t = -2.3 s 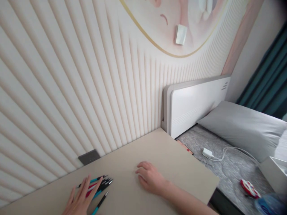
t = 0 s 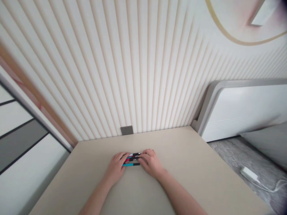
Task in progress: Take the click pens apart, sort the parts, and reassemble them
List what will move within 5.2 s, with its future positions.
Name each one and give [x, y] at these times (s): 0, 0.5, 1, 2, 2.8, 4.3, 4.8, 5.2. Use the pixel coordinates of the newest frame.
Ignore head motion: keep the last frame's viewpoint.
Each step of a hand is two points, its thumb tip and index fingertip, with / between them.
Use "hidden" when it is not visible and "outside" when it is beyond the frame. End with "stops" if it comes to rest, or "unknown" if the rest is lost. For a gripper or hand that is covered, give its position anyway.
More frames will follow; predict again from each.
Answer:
bunch of click pens: [133, 158] [131, 158] [132, 148] [128, 148] stops
turquoise click pen: [130, 165] [131, 165] [143, 155] [137, 158] [135, 161] [135, 161] [134, 160] [134, 159]
black pen grip section: [137, 164] [137, 165] [150, 154] [145, 157] [143, 160] [143, 160] [142, 159] [142, 157]
left hand: [123, 164]/[131, 154] [124, 163]/[131, 155] [129, 150]/[130, 146] [129, 163]/[131, 152] [132, 166]/[133, 161] stops
right hand: [140, 160]/[139, 158] [140, 165]/[140, 167] [152, 153]/[149, 154] [149, 157]/[145, 158] [148, 157]/[147, 165] [146, 161]/[145, 156] [147, 160]/[145, 159] [149, 158]/[146, 156]

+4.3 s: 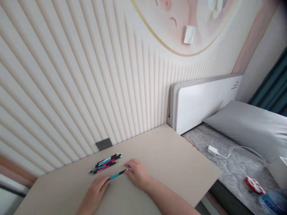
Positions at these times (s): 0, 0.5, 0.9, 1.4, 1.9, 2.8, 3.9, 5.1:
turquoise click pen: [115, 176] [113, 176] [113, 175] [113, 175] [113, 177] [111, 187] [112, 188] [112, 186]
small silver pen tip: [127, 170] [126, 168] [127, 166] [142, 156] [141, 159] [137, 165] stops
black pen grip section: [122, 172] [121, 172] [121, 170] [121, 169] [120, 171] [120, 182] stops
left hand: [110, 183]/[112, 178] [109, 183]/[111, 178] [108, 182]/[110, 178] [109, 181]/[110, 178] [108, 182]/[110, 181] [107, 192]/[111, 188] [107, 193]/[110, 190] [103, 192]/[106, 188]
right hand: [125, 172]/[123, 167] [126, 171]/[124, 170] [128, 167]/[125, 166] [141, 157]/[137, 155] [142, 161]/[140, 160] [124, 176]/[121, 173] [121, 184]/[121, 184] [122, 180]/[122, 183]

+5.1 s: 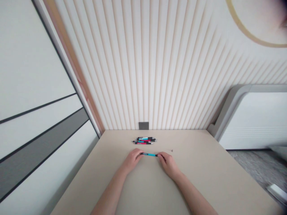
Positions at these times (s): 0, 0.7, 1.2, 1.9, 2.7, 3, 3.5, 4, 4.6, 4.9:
turquoise click pen: [150, 155] [149, 153] [144, 148] [147, 153] [148, 158] [148, 156] [132, 149] [139, 155] stops
black pen grip section: [157, 155] [157, 155] [162, 151] [158, 157] [158, 159] [157, 157] [157, 156] [161, 154] stops
white ink refill: hidden hidden [155, 149] [150, 156] [150, 157] [149, 156] [151, 154] [156, 151] [155, 151] [154, 151]
left hand: [143, 155]/[145, 154] [143, 153]/[144, 153] [139, 149]/[141, 148] [143, 154]/[144, 154] [145, 158]/[145, 158] [144, 156]/[145, 155] [131, 151]/[133, 148] [138, 162]/[140, 159] stops
right hand: [159, 155]/[156, 157] [159, 156]/[157, 156] [162, 153]/[161, 152] [158, 159]/[157, 154] [156, 163]/[153, 158] [157, 162]/[154, 160] [158, 159]/[155, 161] [162, 157]/[160, 159] [160, 156]/[157, 154] [153, 158]/[149, 158]

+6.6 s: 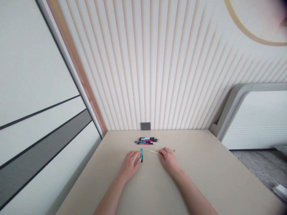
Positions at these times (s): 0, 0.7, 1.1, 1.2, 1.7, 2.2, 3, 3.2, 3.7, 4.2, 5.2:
white ink refill: [154, 152] [152, 157] [152, 159] [154, 158] [154, 158] [157, 159] [156, 156] stops
left hand: [140, 159]/[142, 153] [145, 160]/[146, 161] [149, 164]/[148, 165] [152, 170]/[151, 169] [150, 165]/[151, 165] [155, 174]/[157, 174] [154, 174]/[159, 171] [154, 174]/[159, 171] [154, 175]/[160, 170] [155, 177]/[159, 168] [155, 178]/[161, 167]
right hand: [160, 154]/[158, 155] [162, 154]/[158, 154] [162, 155]/[159, 155] [161, 155]/[158, 156] [162, 153]/[160, 153] [163, 151]/[160, 150] [164, 154]/[158, 150] [165, 155]/[159, 149] [163, 149]/[161, 147] [163, 152]/[162, 155] [164, 153]/[163, 154]

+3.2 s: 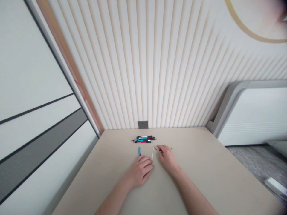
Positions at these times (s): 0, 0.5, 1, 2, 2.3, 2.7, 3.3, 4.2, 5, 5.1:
black pen grip section: [161, 150] [161, 148] [161, 152] [163, 152] [162, 152] [163, 152] [154, 159] [157, 155] [162, 153] [163, 153]
left hand: [151, 172]/[156, 169] [151, 173]/[157, 169] [152, 175]/[156, 166] [152, 177]/[158, 166] [152, 177]/[158, 166] [150, 171]/[156, 161] [145, 163]/[150, 156] [133, 153]/[133, 153] stops
right hand: [162, 153]/[156, 147] [160, 148]/[158, 146] [160, 151]/[160, 154] [161, 152]/[161, 153] [161, 152]/[161, 155] [157, 151]/[158, 155] [146, 157]/[147, 163] [154, 153]/[154, 151] [157, 152]/[157, 148] [158, 152]/[160, 148]

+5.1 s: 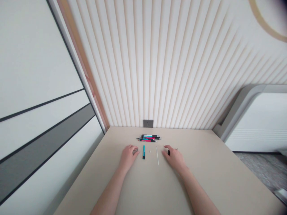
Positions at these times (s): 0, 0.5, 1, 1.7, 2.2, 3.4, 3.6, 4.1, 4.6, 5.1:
turquoise click pen: hidden hidden hidden [149, 138] [149, 135] [150, 147] [150, 147] [150, 146] [149, 147] [149, 151]
left hand: [138, 152]/[138, 150] [138, 152]/[138, 150] [138, 152]/[138, 150] [144, 139]/[145, 138] [145, 135]/[146, 135] [145, 145]/[142, 144] [144, 146]/[142, 145] [145, 146]/[143, 146] [144, 146]/[144, 146] [142, 147]/[141, 156]
right hand: [164, 151]/[165, 148] [165, 151]/[166, 147] [166, 151]/[166, 146] [165, 151]/[162, 149] [165, 150]/[161, 147] [159, 149]/[160, 151] [161, 148]/[163, 153] [160, 149]/[159, 146] [161, 150]/[158, 148] [162, 151]/[159, 150]

